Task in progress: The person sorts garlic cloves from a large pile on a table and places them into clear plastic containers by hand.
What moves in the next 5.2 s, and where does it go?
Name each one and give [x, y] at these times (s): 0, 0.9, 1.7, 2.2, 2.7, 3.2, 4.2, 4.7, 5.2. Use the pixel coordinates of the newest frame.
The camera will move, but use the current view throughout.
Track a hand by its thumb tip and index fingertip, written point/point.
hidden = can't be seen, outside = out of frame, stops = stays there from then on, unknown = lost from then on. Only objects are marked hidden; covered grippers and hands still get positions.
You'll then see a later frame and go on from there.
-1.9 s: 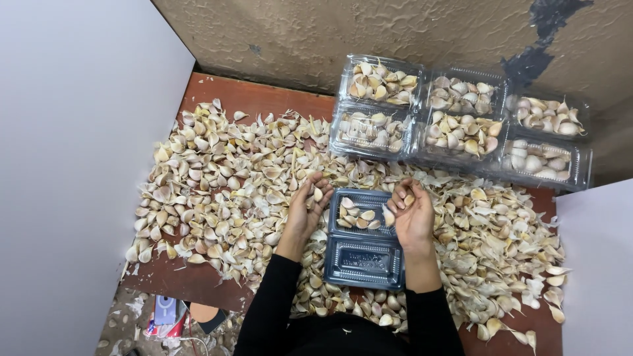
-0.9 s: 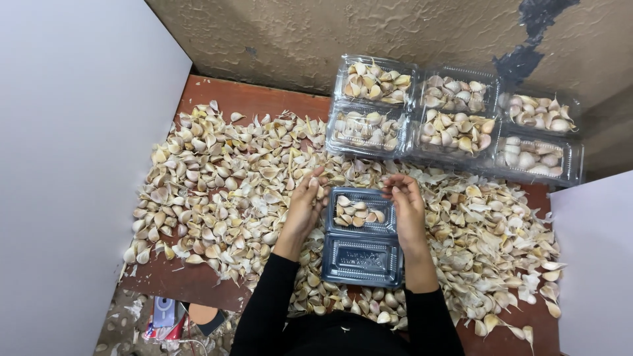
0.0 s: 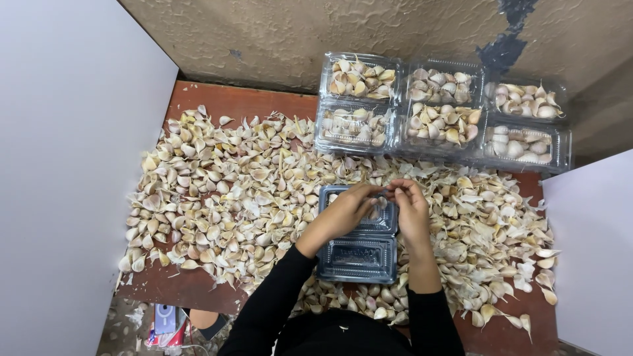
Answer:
handful of garlic cloves: hidden hidden hidden hidden hidden hidden [490, 210] [503, 213] [507, 216]
left hand: [377, 202]/[383, 190] [362, 218]/[368, 189] [419, 216]/[432, 192] [495, 232]/[518, 214] [470, 218]/[479, 205] [473, 217]/[488, 200] [473, 217]/[484, 196] [467, 191]/[469, 187] [473, 201]/[487, 198]
right hand: [398, 191]/[394, 182] [365, 227]/[361, 208] [420, 223]/[422, 206] [519, 236]/[545, 222] [482, 222]/[490, 197] [550, 235]/[550, 213] [499, 206]/[487, 193] [521, 204]/[503, 187] [529, 208]/[513, 196]

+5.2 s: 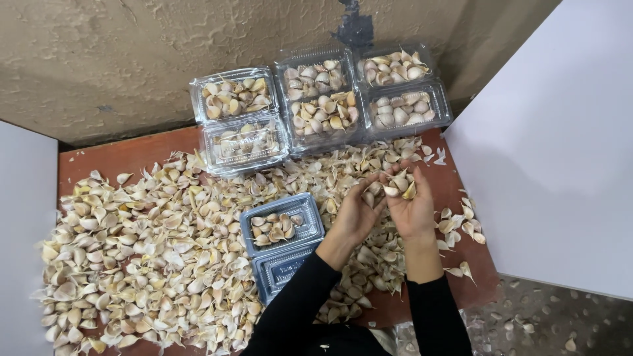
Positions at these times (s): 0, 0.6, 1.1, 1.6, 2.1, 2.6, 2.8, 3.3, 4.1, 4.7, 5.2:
handful of garlic cloves: [398, 185] [329, 213] [261, 224] [269, 216] [271, 218] [265, 232] [265, 232] [265, 232] [265, 232] hidden hidden
left hand: [367, 180]/[380, 173] [324, 192]/[338, 182] [250, 203]/[259, 204] [267, 181]/[279, 199] [271, 180]/[287, 199] [270, 189]/[297, 203] [265, 191]/[299, 198] [270, 214]/[272, 197] [242, 219]/[242, 207] [326, 209]/[333, 196] [364, 214]/[362, 187]
right hand: [418, 169]/[403, 162] [368, 185]/[343, 183] [302, 205]/[292, 195] [300, 209]/[292, 195] [309, 202]/[303, 189] [314, 203]/[306, 192] [313, 203]/[304, 191] [294, 222]/[289, 197] [304, 210]/[298, 190] [358, 198]/[356, 178] [393, 196]/[390, 183]

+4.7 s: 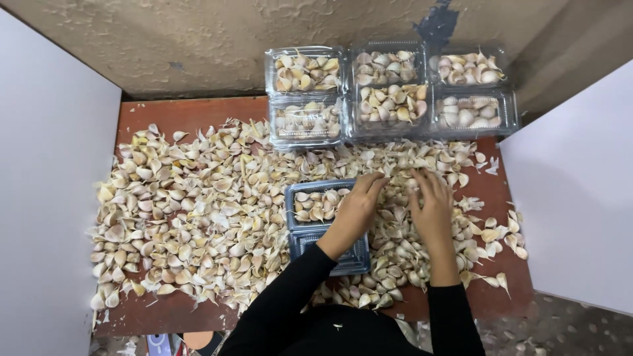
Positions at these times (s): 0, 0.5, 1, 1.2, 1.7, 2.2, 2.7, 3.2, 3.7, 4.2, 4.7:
left hand: [379, 195]/[389, 183] [410, 207]/[412, 181] [413, 187]/[413, 183] [426, 203]/[430, 198] [437, 205]/[434, 205] [426, 197]/[426, 192] [420, 188]/[427, 177] [421, 223]/[422, 218] [405, 207]/[409, 202] [418, 200]/[416, 193] [424, 207]/[423, 190]
right hand: [410, 191]/[412, 171] [445, 195]/[444, 181] [434, 216]/[430, 195] [434, 208]/[442, 193] [457, 209]/[454, 209] [435, 221]/[431, 216] [419, 241]/[416, 232] [444, 226]/[446, 219] [473, 200]/[468, 200] [430, 209]/[432, 206] [459, 201]/[455, 198]

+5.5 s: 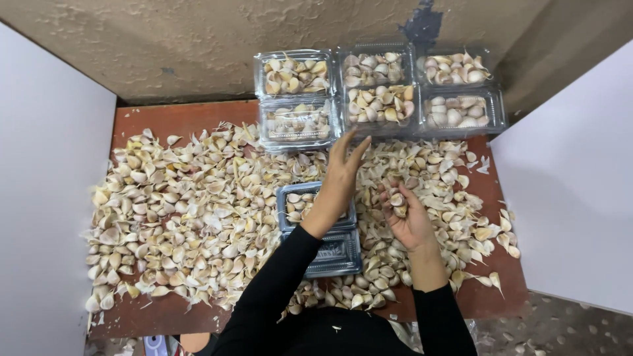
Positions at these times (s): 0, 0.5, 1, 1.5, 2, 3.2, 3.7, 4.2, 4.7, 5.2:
clear plastic clamshell container: [318, 229] [318, 229] [318, 229] [318, 229] [318, 229] [321, 228] [317, 230] [321, 232] [359, 234] [372, 259]
handful of garlic cloves: [398, 202] [335, 197] [317, 198] [317, 198] [317, 198] hidden hidden hidden hidden hidden
left hand: [361, 164]/[369, 141] [291, 193]/[305, 175] [316, 206]/[313, 181] [310, 201]/[307, 177] [306, 197]/[307, 179] [296, 190]/[285, 191] [284, 214]/[283, 212] [290, 225]/[286, 206] [317, 222]/[310, 205] [335, 220]/[341, 214]
right hand: [402, 186]/[391, 184] [346, 177]/[332, 175] [319, 192]/[307, 175] [327, 194]/[321, 176] [344, 190]/[338, 174] [343, 186]/[344, 186] [356, 204]/[356, 192] [356, 217]/[361, 197] [389, 214]/[383, 188] [390, 212]/[373, 192]

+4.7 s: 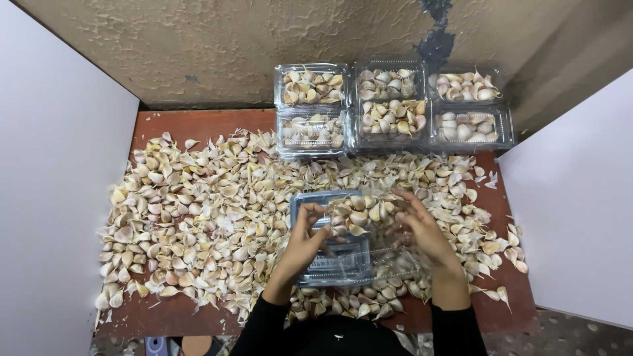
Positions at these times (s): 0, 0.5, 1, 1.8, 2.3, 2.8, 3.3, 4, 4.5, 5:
clear plastic clamshell container: [370, 241] [383, 265] [385, 194] [418, 179] [486, 106] [467, 103] [467, 93] [469, 100] [474, 98] [474, 98]
left hand: [328, 228]/[322, 211] [347, 226]/[352, 222] [333, 198]/[337, 184] [393, 214]/[372, 176] [473, 151]/[452, 118] [459, 154]/[466, 103] [455, 122]/[468, 94] [446, 155]/[454, 104] [362, 188]/[353, 146] [307, 223]/[303, 201]
right hand: [399, 223]/[393, 198] [401, 220]/[384, 201] [400, 229]/[394, 203] [458, 207]/[464, 181] [537, 131]/[555, 102] [518, 119]/[521, 88] [502, 113]/[514, 86] [495, 113]/[504, 89] [387, 163]/[381, 148] [338, 206]/[332, 196]

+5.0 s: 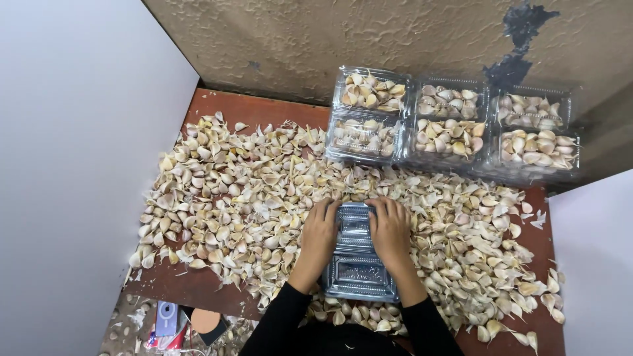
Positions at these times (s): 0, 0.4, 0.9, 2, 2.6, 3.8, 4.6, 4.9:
handful of garlic cloves: hidden hidden hidden hidden hidden [238, 165] [297, 186] [299, 186]
left hand: [339, 225]/[339, 203] [316, 183]/[316, 171] [282, 127]/[277, 107] [262, 153]/[261, 150] [261, 156]/[256, 152] [232, 172]/[236, 171] [291, 199]/[290, 175] [289, 199]/[284, 178]
right hand: [372, 214]/[369, 203] [366, 201]/[358, 190] [288, 150]/[286, 129] [282, 173]/[280, 161] [281, 180]/[281, 174] [245, 163]/[246, 168] [303, 180]/[291, 172] [311, 179]/[305, 170]

